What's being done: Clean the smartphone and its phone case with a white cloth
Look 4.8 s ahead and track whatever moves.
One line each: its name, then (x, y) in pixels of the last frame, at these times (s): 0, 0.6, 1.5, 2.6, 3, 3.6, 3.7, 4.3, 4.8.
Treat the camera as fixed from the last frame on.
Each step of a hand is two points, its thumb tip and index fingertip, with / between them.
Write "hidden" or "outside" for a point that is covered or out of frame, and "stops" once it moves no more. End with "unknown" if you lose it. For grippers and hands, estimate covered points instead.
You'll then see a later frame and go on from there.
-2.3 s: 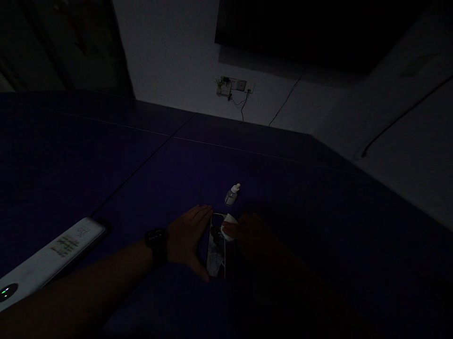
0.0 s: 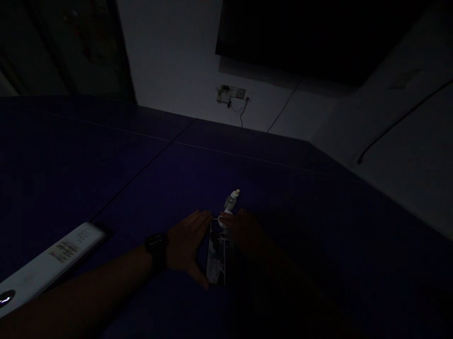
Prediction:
white cloth: (225, 219) (219, 219) (230, 230) (227, 234) (229, 233) (230, 228) (229, 222) (222, 233) (231, 232)
right hand: (228, 226)/(218, 223) (222, 226)/(213, 224) (235, 237)/(224, 234) (230, 243)/(219, 240) (232, 242)/(221, 239) (236, 236)/(224, 230) (236, 234)/(224, 228) (228, 244)/(216, 239) (235, 241)/(223, 238)

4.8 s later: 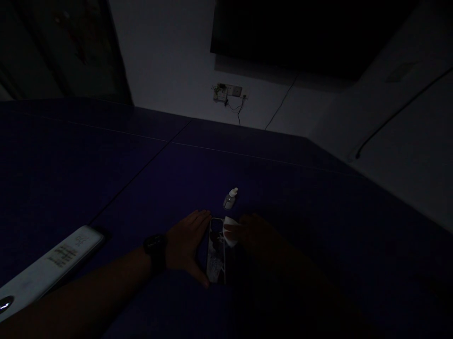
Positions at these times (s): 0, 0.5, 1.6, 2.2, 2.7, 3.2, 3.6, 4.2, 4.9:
white cloth: (230, 231) (228, 232) (228, 223) (221, 231) (226, 231) (229, 227) (226, 218) (216, 223) (221, 220)
right hand: (234, 239)/(223, 236) (231, 238)/(220, 236) (237, 234)/(223, 227) (227, 243)/(215, 237) (232, 240)/(220, 236) (234, 236)/(222, 231) (233, 229)/(219, 220) (217, 234)/(209, 229) (223, 233)/(213, 226)

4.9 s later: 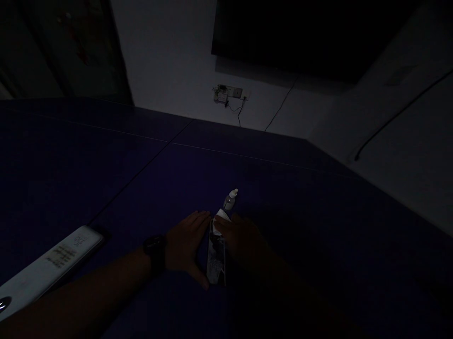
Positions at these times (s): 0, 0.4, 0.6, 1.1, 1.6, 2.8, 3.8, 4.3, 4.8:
white cloth: (221, 221) (233, 217) (236, 220) (225, 218) (219, 222) (224, 219) (228, 223) (225, 233) (229, 233)
right hand: (223, 235)/(213, 228) (239, 227)/(228, 222) (240, 228)/(232, 226) (232, 228)/(219, 221) (223, 232)/(211, 228) (233, 228)/(217, 222) (237, 232)/(224, 234) (232, 243)/(221, 242) (233, 242)/(223, 242)

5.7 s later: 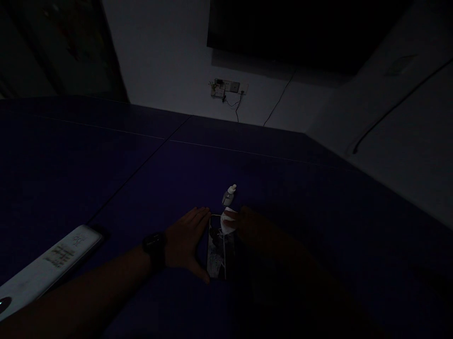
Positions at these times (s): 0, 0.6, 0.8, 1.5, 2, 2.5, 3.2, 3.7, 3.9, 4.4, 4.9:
white cloth: (228, 220) (214, 229) (216, 231) (224, 215) (220, 214) (228, 215) (264, 226) (265, 229) (267, 229) (236, 233) (229, 238)
patterned phone case: (217, 247) (216, 248) (216, 249) (217, 247) (217, 246) (217, 247) (225, 248) (225, 244) (227, 249) (223, 253) (224, 257)
left hand: (209, 286)/(215, 216) (209, 286)/(215, 216) (209, 287)/(215, 217) (208, 286)/(215, 215) (209, 287)/(216, 215) (209, 285)/(214, 216) (227, 269)/(227, 224) (214, 283)/(231, 219) (226, 299)/(226, 215) (226, 297)/(229, 234) (223, 296)/(228, 238)
right hand: (236, 230)/(223, 228) (225, 238)/(211, 234) (226, 239)/(211, 233) (230, 224)/(220, 220) (224, 223)/(214, 218) (236, 222)/(225, 221) (272, 231)/(257, 223) (274, 237)/(258, 227) (278, 238)/(260, 227) (253, 244)/(230, 238) (238, 249)/(221, 236)

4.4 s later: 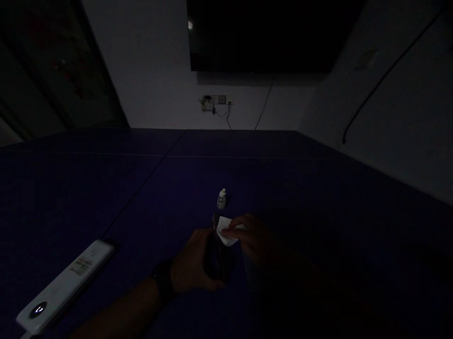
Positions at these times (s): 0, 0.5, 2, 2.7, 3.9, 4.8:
white cloth: (227, 231) (223, 236) (227, 256) (227, 231) (221, 222) (226, 272)
right hand: (244, 239)/(222, 236) (232, 246)/(215, 235) (236, 266)/(215, 257) (237, 240)/(218, 227) (227, 230)/(211, 221) (233, 283)/(215, 271)

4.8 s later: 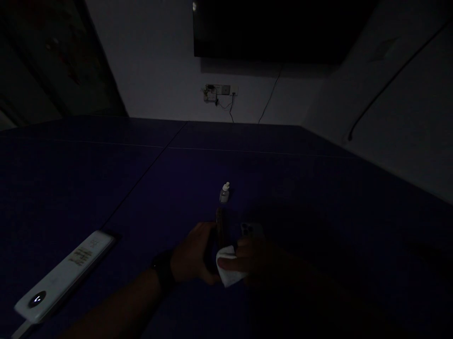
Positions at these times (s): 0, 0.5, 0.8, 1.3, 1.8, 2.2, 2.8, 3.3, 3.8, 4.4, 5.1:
white cloth: (229, 266) (228, 267) (226, 218) (229, 227) (227, 227) (236, 225) (226, 241) (228, 223) (229, 217) (226, 216) (221, 237)
patterned phone case: (220, 239) (221, 244) (222, 246) (220, 241) (223, 244) (224, 240) (223, 237) (220, 243) (221, 239) (221, 241) (221, 248)
right hand: (236, 276)/(217, 264) (236, 267)/(218, 262) (232, 229)/(217, 215) (237, 234)/(220, 222) (220, 273)/(214, 219) (224, 267)/(220, 215) (236, 252)/(214, 241) (235, 232)/(217, 225) (230, 216)/(218, 224) (230, 222)/(217, 224) (228, 254)/(208, 238)

